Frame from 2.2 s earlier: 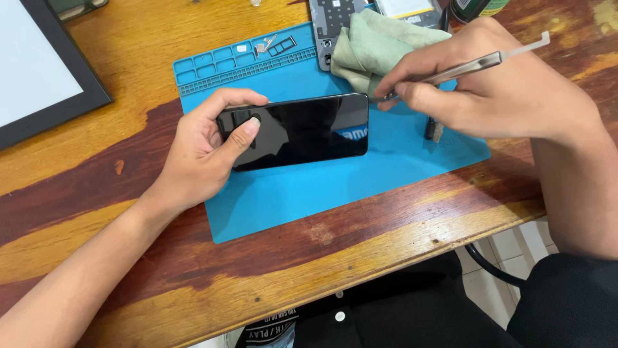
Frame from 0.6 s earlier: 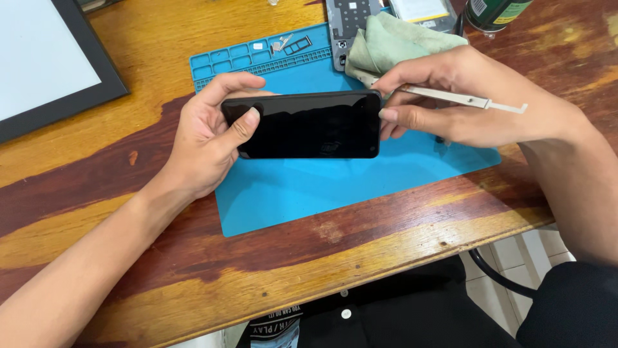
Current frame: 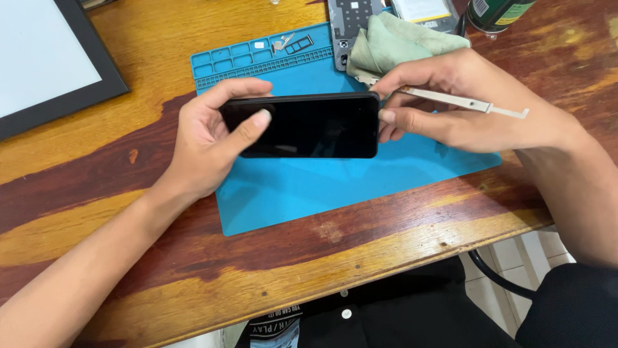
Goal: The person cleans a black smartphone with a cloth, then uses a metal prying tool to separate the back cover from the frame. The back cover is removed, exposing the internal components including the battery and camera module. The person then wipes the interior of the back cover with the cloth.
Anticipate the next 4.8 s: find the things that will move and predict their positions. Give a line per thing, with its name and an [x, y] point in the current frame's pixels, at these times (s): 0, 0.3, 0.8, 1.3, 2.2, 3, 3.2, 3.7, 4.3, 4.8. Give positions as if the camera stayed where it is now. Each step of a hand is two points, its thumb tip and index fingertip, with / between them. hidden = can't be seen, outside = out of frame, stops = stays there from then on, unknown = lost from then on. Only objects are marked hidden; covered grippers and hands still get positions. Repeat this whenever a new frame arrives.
black smartphone: [300, 126] [291, 133] [275, 144] [275, 142] [277, 137] [253, 125] [253, 124] [253, 123] [264, 122] [273, 117]
metal prying tool: [446, 99] [421, 113] [405, 132] [416, 125] [415, 104] [397, 158] [375, 167] [375, 174] [357, 180] [360, 183]
left hand: [264, 120]/[267, 90] [291, 132]/[261, 104] [359, 152]/[331, 118] [352, 153]/[324, 131] [324, 173]/[337, 109] [310, 142]/[303, 75] [311, 141]/[303, 76] [308, 131]/[294, 77] [308, 130]/[297, 80] [319, 133]/[295, 75]
right hand: [389, 117]/[369, 101] [373, 127]/[359, 114] [359, 142]/[349, 124] [366, 143]/[353, 126] [364, 126]/[349, 116] [360, 123]/[346, 87] [354, 134]/[331, 102] [354, 138]/[329, 107] [354, 143]/[338, 110] [360, 152]/[345, 114]

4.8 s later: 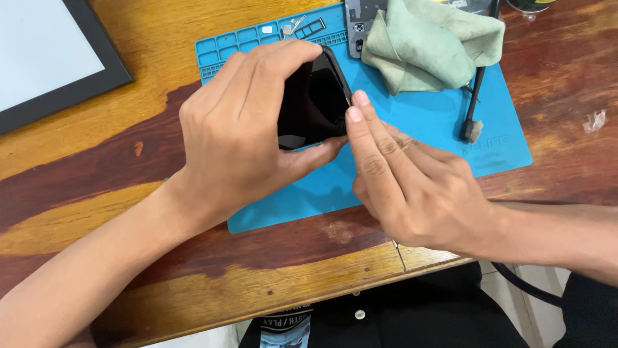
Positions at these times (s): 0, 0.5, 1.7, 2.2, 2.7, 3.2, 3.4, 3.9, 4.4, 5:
black smartphone: [280, 108] [281, 107] [285, 123] [287, 123] [273, 112] [266, 111] [266, 111] [268, 111] [263, 121] [271, 137]
metal prying tool: [378, 184] [378, 185] [380, 172] [426, 168] [407, 159] [424, 177] [408, 182] [392, 195] [396, 194] [432, 140]
left hand: [332, 125]/[304, 61] [328, 126]/[305, 61] [345, 139]/[325, 78] [343, 138]/[324, 76] [331, 133]/[298, 60] [323, 127]/[289, 59] [318, 126]/[290, 59] [322, 125]/[295, 62] [322, 123]/[299, 69] [337, 161]/[330, 71]
right hand: [378, 147]/[362, 105] [378, 146]/[363, 103] [385, 134]/[367, 90] [392, 120]/[366, 82] [379, 123]/[363, 86] [379, 130]/[367, 108] [377, 134]/[358, 111] [375, 139]/[355, 118] [371, 155]/[363, 129] [384, 112]/[380, 82]

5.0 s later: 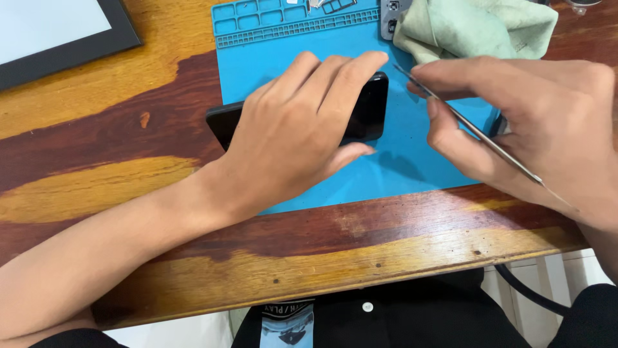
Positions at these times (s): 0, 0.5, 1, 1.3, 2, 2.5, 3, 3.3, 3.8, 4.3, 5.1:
black smartphone: [301, 119] [304, 123] [301, 120] [299, 119] [304, 121] [298, 134] [297, 127] [295, 125] [298, 123] [297, 127] [326, 141]
metal prying tool: [480, 135] [481, 135] [481, 146] [472, 143] [464, 121] [472, 133] [478, 169] [468, 167] [459, 164] [429, 165] [415, 167]
left hand: [366, 151]/[379, 51] [369, 144]/[368, 86] [359, 136]/[351, 82] [359, 139]/[348, 79] [350, 149]/[337, 66] [270, 138]/[261, 115] [262, 121]/[253, 101] [262, 120]/[252, 99] [265, 119]/[257, 101] [267, 126]/[264, 104] [302, 167]/[296, 131]
right hand: [429, 102]/[429, 69] [424, 111]/[419, 83] [422, 125]/[421, 103] [419, 114]/[415, 96] [406, 100]/[388, 72] [408, 102]/[387, 84] [414, 129]/[410, 117] [413, 121]/[414, 117] [416, 130]/[410, 119] [399, 128]/[384, 116] [375, 125]/[370, 105]

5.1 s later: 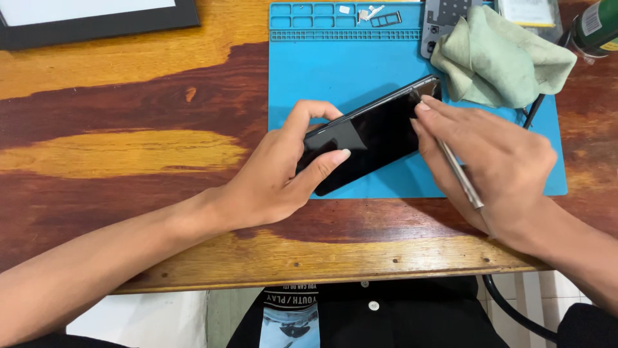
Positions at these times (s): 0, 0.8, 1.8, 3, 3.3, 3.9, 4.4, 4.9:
black smartphone: [367, 136] [371, 135] [375, 137] [383, 142] [383, 142] [389, 144] [379, 135] [377, 124]
metal prying tool: [454, 164] [416, 190] [426, 192] [414, 211] [406, 212] [419, 216] [503, 182] [515, 109]
left hand: [341, 158]/[338, 125] [348, 164]/[342, 126] [349, 166]/[344, 124] [350, 174]/[350, 128] [349, 173]/[351, 129] [348, 176]/[353, 130] [344, 160]/[347, 119] [334, 128]/[341, 103]
right hand: [418, 126]/[423, 105] [382, 152]/[394, 145] [383, 155]/[398, 153] [369, 194]/[366, 169] [362, 199]/[355, 169] [381, 203]/[364, 169] [462, 152]/[454, 128] [485, 88]/[470, 49]

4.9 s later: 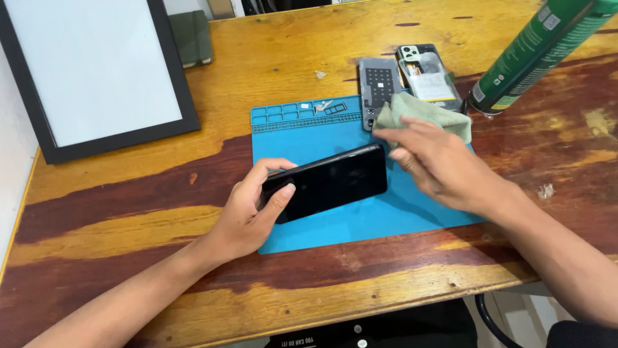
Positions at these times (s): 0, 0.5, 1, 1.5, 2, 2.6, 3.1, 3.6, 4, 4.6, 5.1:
metal prying tool: [417, 159] [400, 173] [396, 195] [393, 185] [401, 178] [401, 178] [400, 176] [403, 166] stops
left hand: [293, 189]/[297, 172] [297, 190]/[302, 169] [306, 228]/[300, 166] [307, 229]/[304, 168] [295, 187]/[287, 162] [291, 219]/[283, 207] [294, 221]/[292, 165] [295, 216]/[292, 159] [297, 217]/[295, 164] [297, 215]/[287, 164] [298, 219]/[289, 145]
right hand: [393, 149]/[378, 127] [377, 154]/[384, 156] [367, 222]/[357, 150] [368, 215]/[360, 154] [367, 179]/[367, 163] [383, 207]/[367, 191] [374, 210]/[359, 174] [378, 210]/[368, 148] [377, 212]/[369, 148] [375, 211]/[375, 150] [371, 197]/[383, 153]

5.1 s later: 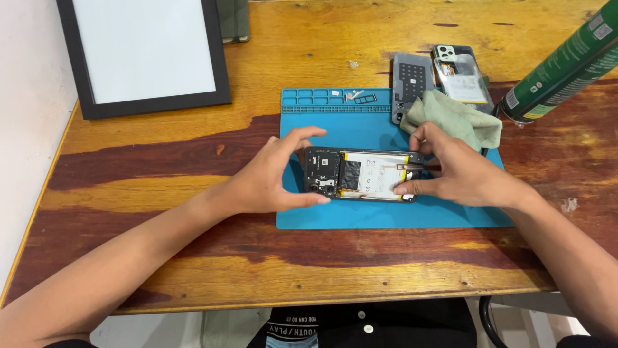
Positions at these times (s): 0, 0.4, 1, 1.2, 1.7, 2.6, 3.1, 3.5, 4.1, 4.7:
black smartphone: [362, 175] [371, 180] [363, 163] [357, 157] [357, 151] [358, 154] [365, 176] [361, 198] [365, 187] [364, 187]
metal prying tool: [433, 168] [441, 182] [432, 157] [432, 149] [433, 149] [429, 146] [425, 166] [422, 184] [422, 177] [471, 124]
left hand: [323, 205]/[323, 133] [323, 186]/[331, 172] [322, 174]/[327, 161] [318, 159]/[321, 139] [313, 153]/[314, 129] [313, 153]/[310, 143] [321, 184]/[311, 172] [309, 199]/[314, 191] [311, 217]/[331, 156] [321, 216]/[330, 154]
right hand: [395, 194]/[411, 153] [407, 195]/[418, 173] [403, 175]/[398, 161] [408, 150]/[407, 139] [409, 149]/[405, 125] [408, 151]/[413, 133] [409, 188]/[420, 175] [404, 233]/[400, 183] [405, 219]/[394, 168] [430, 157]/[448, 104]

